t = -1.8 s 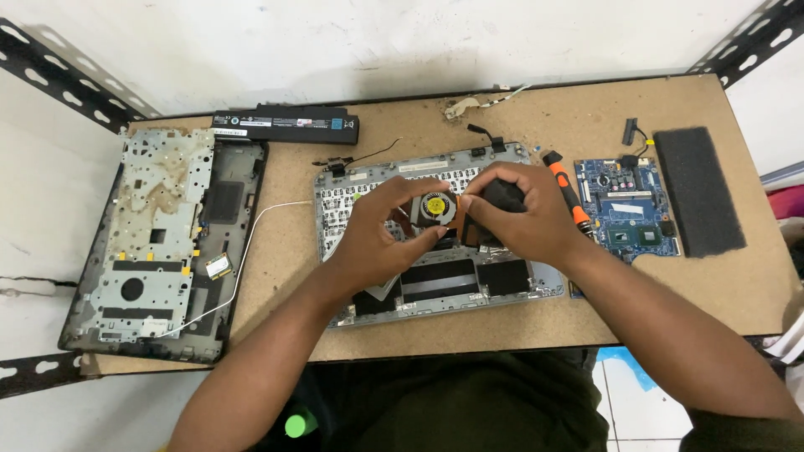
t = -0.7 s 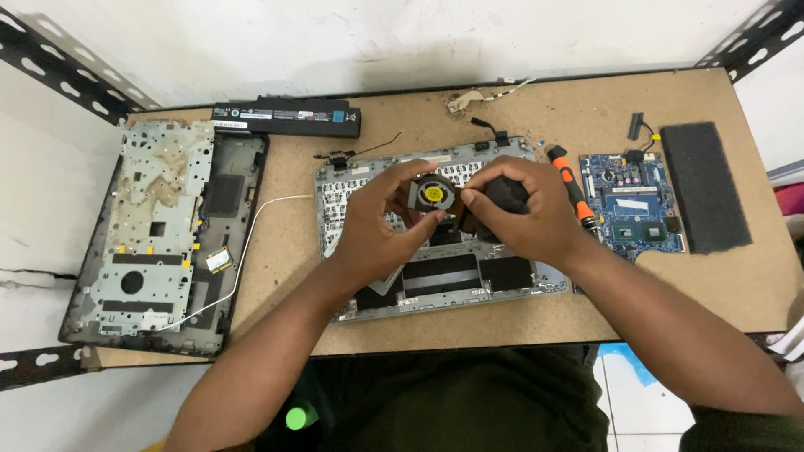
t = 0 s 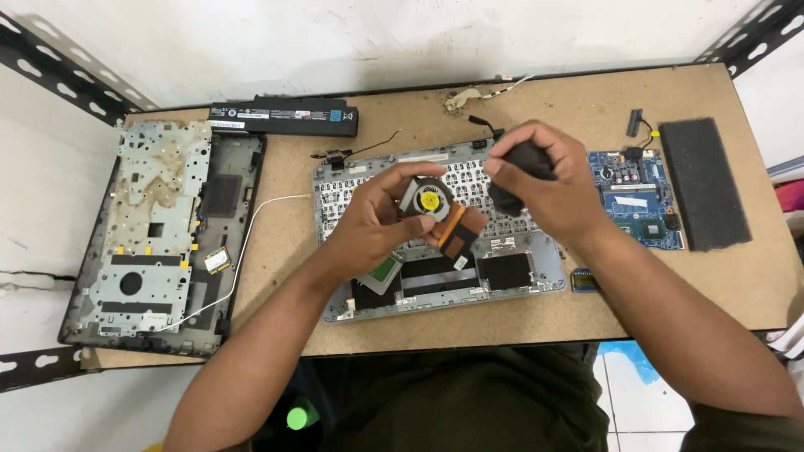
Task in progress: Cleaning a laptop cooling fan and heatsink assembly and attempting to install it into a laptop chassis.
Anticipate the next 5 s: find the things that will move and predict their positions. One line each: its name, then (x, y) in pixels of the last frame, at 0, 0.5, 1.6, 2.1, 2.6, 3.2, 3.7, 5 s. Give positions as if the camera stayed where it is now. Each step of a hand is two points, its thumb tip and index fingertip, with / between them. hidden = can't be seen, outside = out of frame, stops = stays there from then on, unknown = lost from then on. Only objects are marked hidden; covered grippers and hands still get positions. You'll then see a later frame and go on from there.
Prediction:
cooling fan with copper heatsink: (441, 216) (447, 226) (444, 224) (444, 226) (445, 223) (442, 220) (440, 217) (439, 179)
black wadded cleaning cloth: (519, 175) (505, 210) (501, 212) (500, 212) (501, 210) (502, 211) (500, 209) (501, 196)
left hand: (435, 224)/(444, 169) (439, 229)/(449, 181) (438, 228)/(451, 179) (438, 225)/(451, 178) (434, 226)/(445, 166) (435, 220)/(443, 162) (434, 217)/(439, 162) (405, 182)/(446, 191)
right hand: (488, 166)/(492, 152) (466, 197)/(454, 197) (467, 207)/(460, 213) (466, 208)/(459, 211) (469, 202)/(460, 203) (466, 204)/(457, 202) (467, 205)/(456, 204) (469, 179)/(465, 176)

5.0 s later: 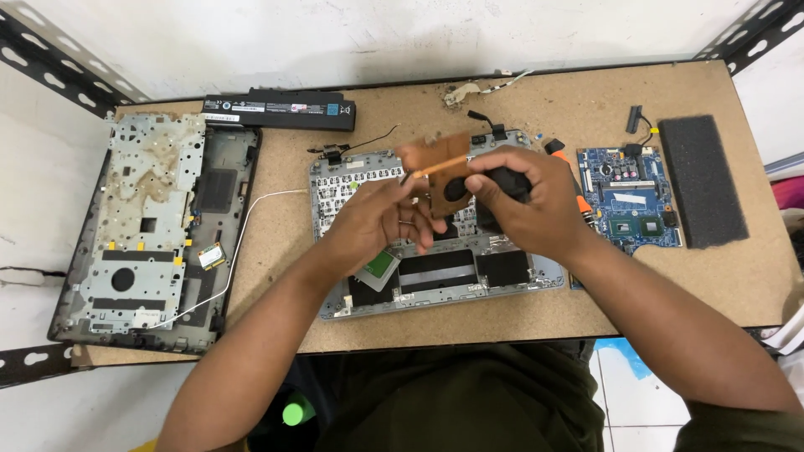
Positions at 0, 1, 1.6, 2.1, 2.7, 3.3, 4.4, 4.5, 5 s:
black wadded cleaning cloth: (502, 193) (498, 198) (502, 205) (503, 206) (504, 208) (507, 213) (508, 212) (507, 212) (499, 209)
left hand: (406, 179)/(446, 188) (427, 201)/(433, 191) (434, 207)/(442, 204) (433, 211)/(443, 203) (433, 213)/(443, 200) (435, 218)/(446, 204) (438, 218)/(447, 195) (437, 219)/(447, 198) (435, 211)/(446, 189)
right hand: (470, 176)/(466, 173) (465, 178)/(463, 173) (470, 186)/(469, 187) (470, 194)/(467, 192) (476, 201)/(473, 197) (476, 206)/(479, 200) (477, 197)/(480, 199) (475, 203)/(480, 207) (467, 190)/(467, 194)

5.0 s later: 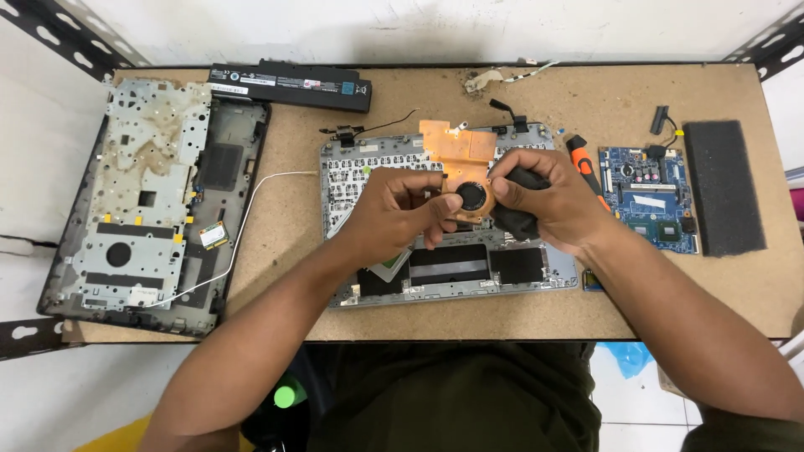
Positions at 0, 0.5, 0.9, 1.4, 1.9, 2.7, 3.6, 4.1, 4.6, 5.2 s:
black wadded cleaning cloth: (519, 202) (520, 196) (517, 200) (514, 205) (514, 211) (513, 215) (513, 220) (507, 208) (520, 198) (528, 188)
left hand: (454, 200)/(466, 178) (465, 220)/(466, 197) (460, 214)/(464, 191) (460, 215)/(466, 194) (461, 214)/(469, 197) (457, 216)/(467, 194) (457, 218)/(468, 192) (463, 204)/(466, 185) (460, 217)/(469, 207) (459, 212)/(474, 190)
right hand: (487, 180)/(486, 184) (490, 166)/(485, 177) (492, 175)/(484, 183) (494, 188)/(489, 184) (491, 192)/(491, 191) (492, 187)/(494, 189) (492, 187)/(494, 195) (489, 171)/(483, 181) (490, 183)/(486, 134) (499, 177)/(500, 141)

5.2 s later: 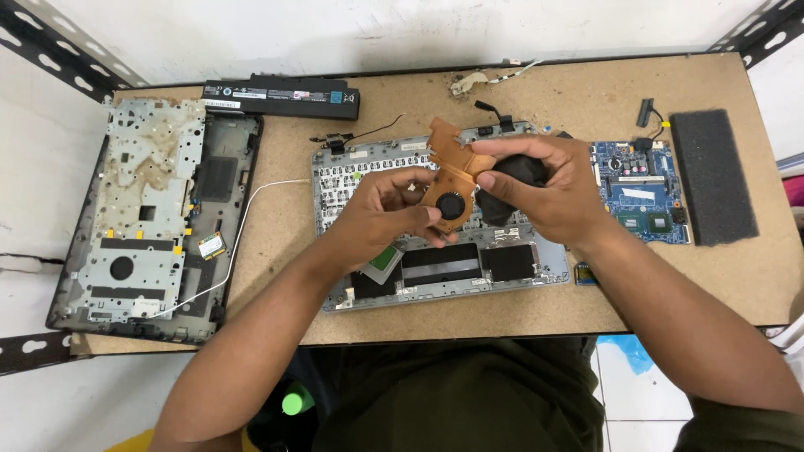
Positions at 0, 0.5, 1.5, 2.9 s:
left hand: (442, 214)/(456, 191) (430, 201)/(446, 182) (424, 205)/(442, 180) (429, 210)/(442, 186)

